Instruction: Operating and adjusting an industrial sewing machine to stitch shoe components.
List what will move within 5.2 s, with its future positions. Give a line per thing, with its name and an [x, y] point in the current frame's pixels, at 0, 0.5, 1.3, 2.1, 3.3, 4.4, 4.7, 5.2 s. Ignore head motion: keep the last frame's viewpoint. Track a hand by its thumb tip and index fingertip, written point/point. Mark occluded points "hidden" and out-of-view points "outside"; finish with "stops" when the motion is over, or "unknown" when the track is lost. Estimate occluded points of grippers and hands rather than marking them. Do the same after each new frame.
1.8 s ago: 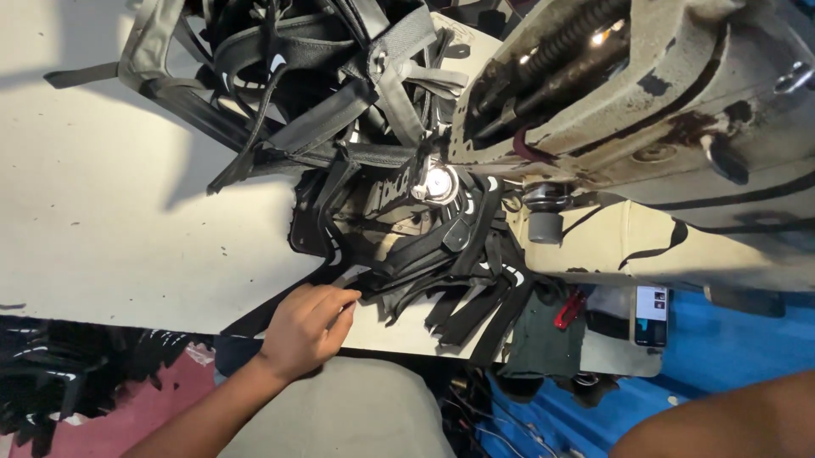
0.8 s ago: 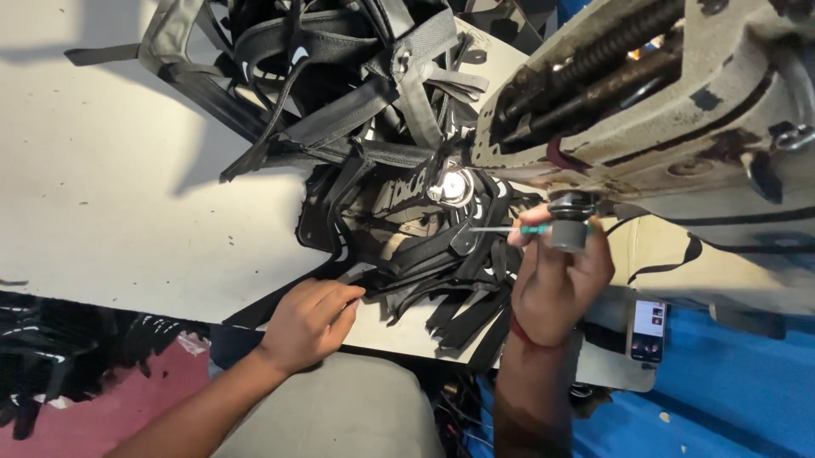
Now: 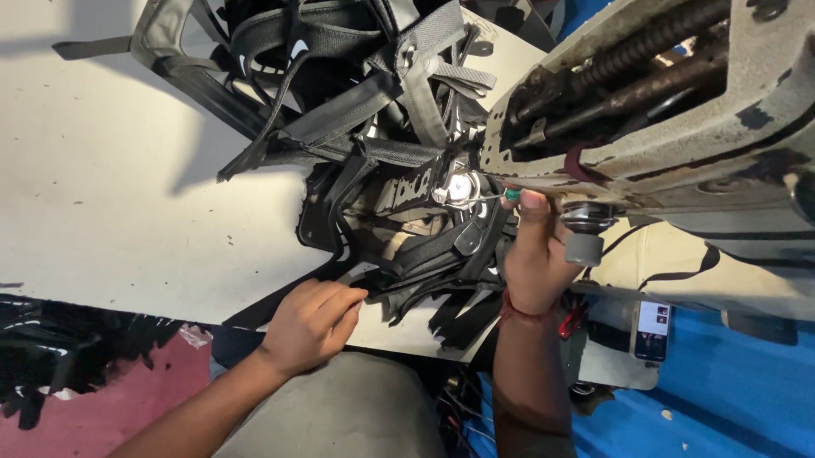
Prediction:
right hand: [535, 195]/[544, 181] [535, 195]/[529, 181] [515, 196]/[545, 179] [527, 197]/[545, 184] [533, 196]/[564, 181] [522, 199]/[537, 184] [525, 208]/[539, 200] [519, 202]/[526, 197]

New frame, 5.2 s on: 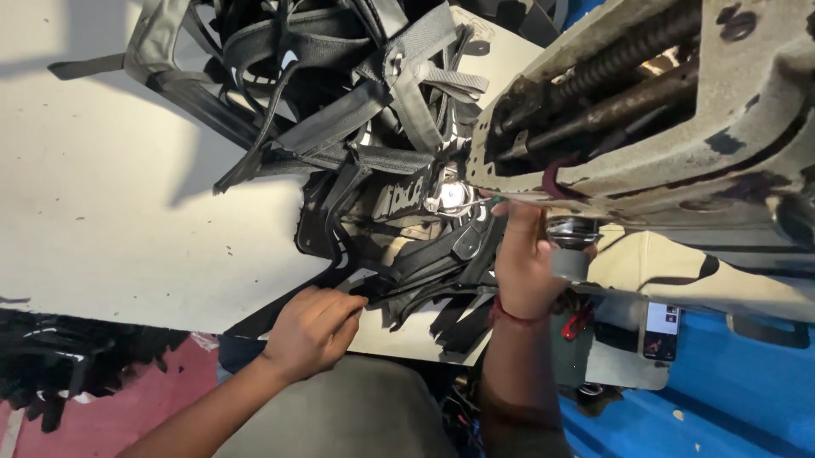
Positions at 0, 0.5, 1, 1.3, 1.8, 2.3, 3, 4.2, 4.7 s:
green-handled screwdriver: [494, 201] [514, 202] [498, 198] [496, 197] [493, 201] [498, 197] [509, 206] hidden hidden
right hand: [519, 204]/[526, 198] [501, 196]/[525, 195] [524, 206]/[542, 198] [523, 198]/[525, 197] [504, 200]/[521, 196] [523, 200]/[539, 188] [539, 209]/[571, 208] [543, 375]/[544, 373] [650, 340]/[641, 332]

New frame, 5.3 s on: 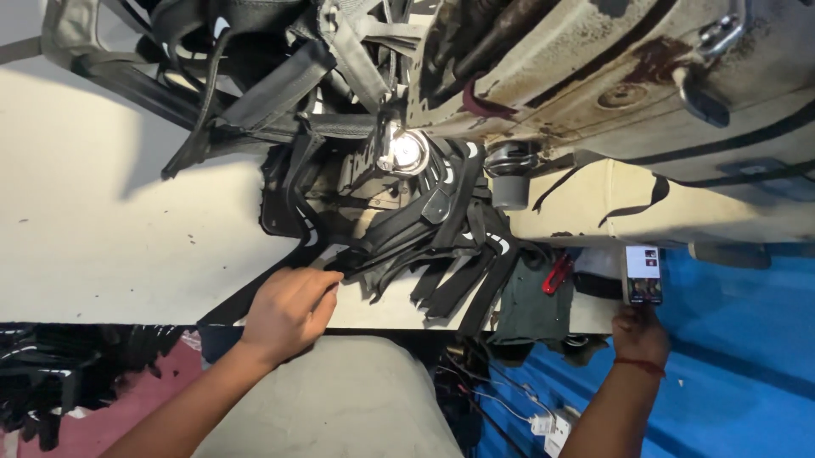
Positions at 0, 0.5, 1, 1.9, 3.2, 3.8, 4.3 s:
smartphone: [643, 275] [649, 280] [599, 300] [515, 334] [499, 337] [493, 335] [510, 357]
right hand: [651, 302]/[647, 292] [674, 315]/[665, 307] unknown

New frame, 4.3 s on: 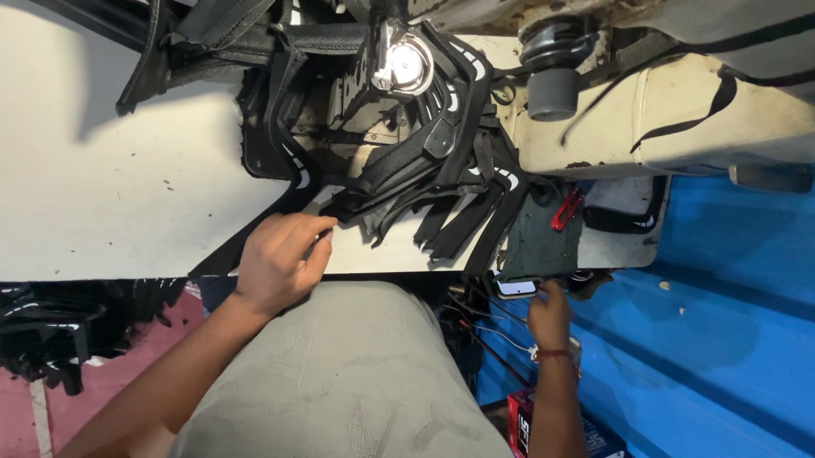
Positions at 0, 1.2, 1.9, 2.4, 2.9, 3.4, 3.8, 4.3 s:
metal bobbin cover cap: [438, 137] [438, 137] [438, 137] [438, 137] [439, 142] [441, 147] [442, 150] [476, 102]
thin black sewing thread: hidden [366, 117] [367, 143] [366, 100] [374, 164] [378, 163] hidden hidden
left hand: [328, 237]/[329, 222] [348, 137]/[343, 136] [343, 153]/[338, 150] [335, 103]/[337, 102] [349, 211]/[351, 207] [327, 157]/[335, 160] [361, 224]/[360, 213] [362, 249]/[362, 239]

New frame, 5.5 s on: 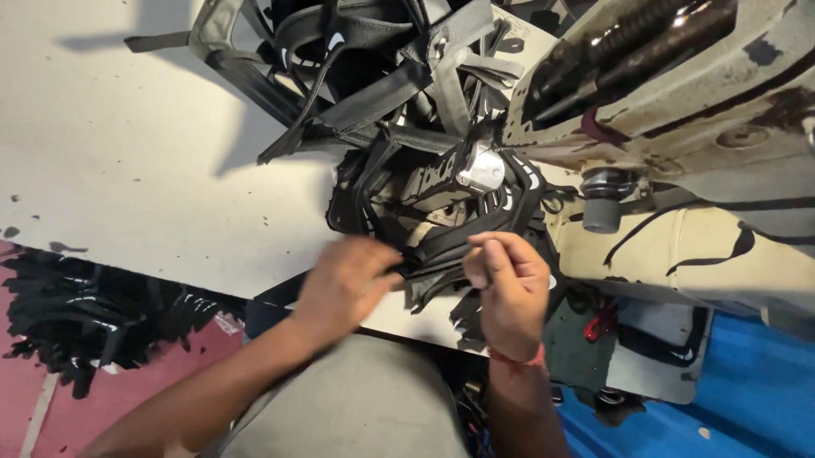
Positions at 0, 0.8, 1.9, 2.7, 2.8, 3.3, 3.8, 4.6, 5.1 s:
black V-shaped sandal strap with white logo: [363, 242] [442, 229] [459, 181] [454, 175] [451, 174] [453, 155] [455, 145] [460, 107] [495, 52]
thin black sewing thread: [486, 223] [518, 212] hidden hidden hidden hidden hidden hidden hidden
left hand: [400, 296]/[393, 277] [421, 255]/[422, 198] [443, 198]/[444, 181] [434, 193]/[435, 179] [432, 191]/[434, 176] [432, 170]/[437, 153] [441, 187]/[440, 159] [416, 249]/[416, 215] [440, 167]/[448, 128]
right hand: [484, 248]/[469, 244] [544, 240]/[526, 236] [566, 211]/[564, 215] [541, 197]/[542, 205] [538, 193]/[533, 209] [535, 166]/[525, 171] [469, 234]/[488, 195] [452, 226]/[464, 181] [456, 216]/[472, 170]

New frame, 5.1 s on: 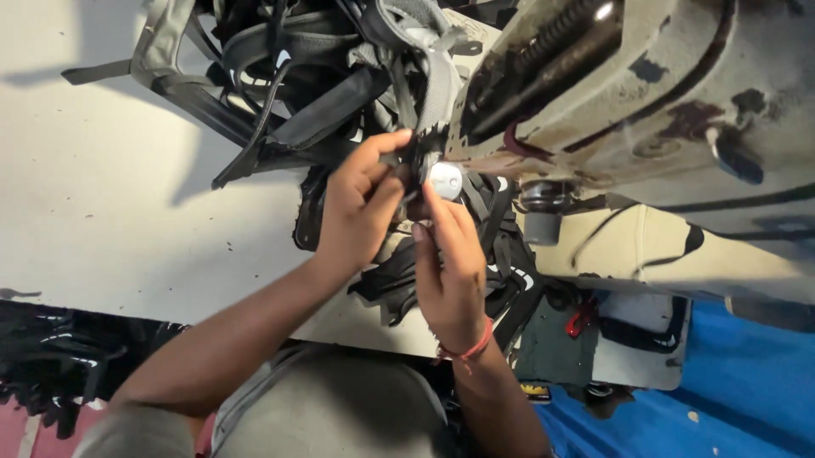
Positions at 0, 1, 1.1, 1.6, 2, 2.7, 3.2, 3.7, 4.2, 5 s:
black V-shaped sandal strap with white logo: [430, 64] [388, 60] stops
black V-shaped sandal strap with white logo: hidden [427, 291] [404, 303] [386, 322] [396, 321] [388, 288] [396, 236] [403, 211] [407, 182] [401, 169]
left hand: [400, 179]/[405, 139] [425, 284]/[433, 248] [413, 261]/[422, 240] [399, 245]/[406, 232] [401, 232]/[400, 214] [394, 274]/[387, 223] [391, 237]/[393, 210] [390, 215]/[399, 195] [390, 184]/[400, 160] [400, 189]/[392, 178]
right hand: [416, 229]/[425, 182] [437, 325]/[458, 305] [413, 317]/[440, 289] [391, 312]/[388, 297] [431, 264]/[440, 228] [416, 233]/[426, 184] [411, 237]/[422, 188] [416, 250]/[424, 205] [422, 243]/[424, 208] [427, 274]/[425, 231]

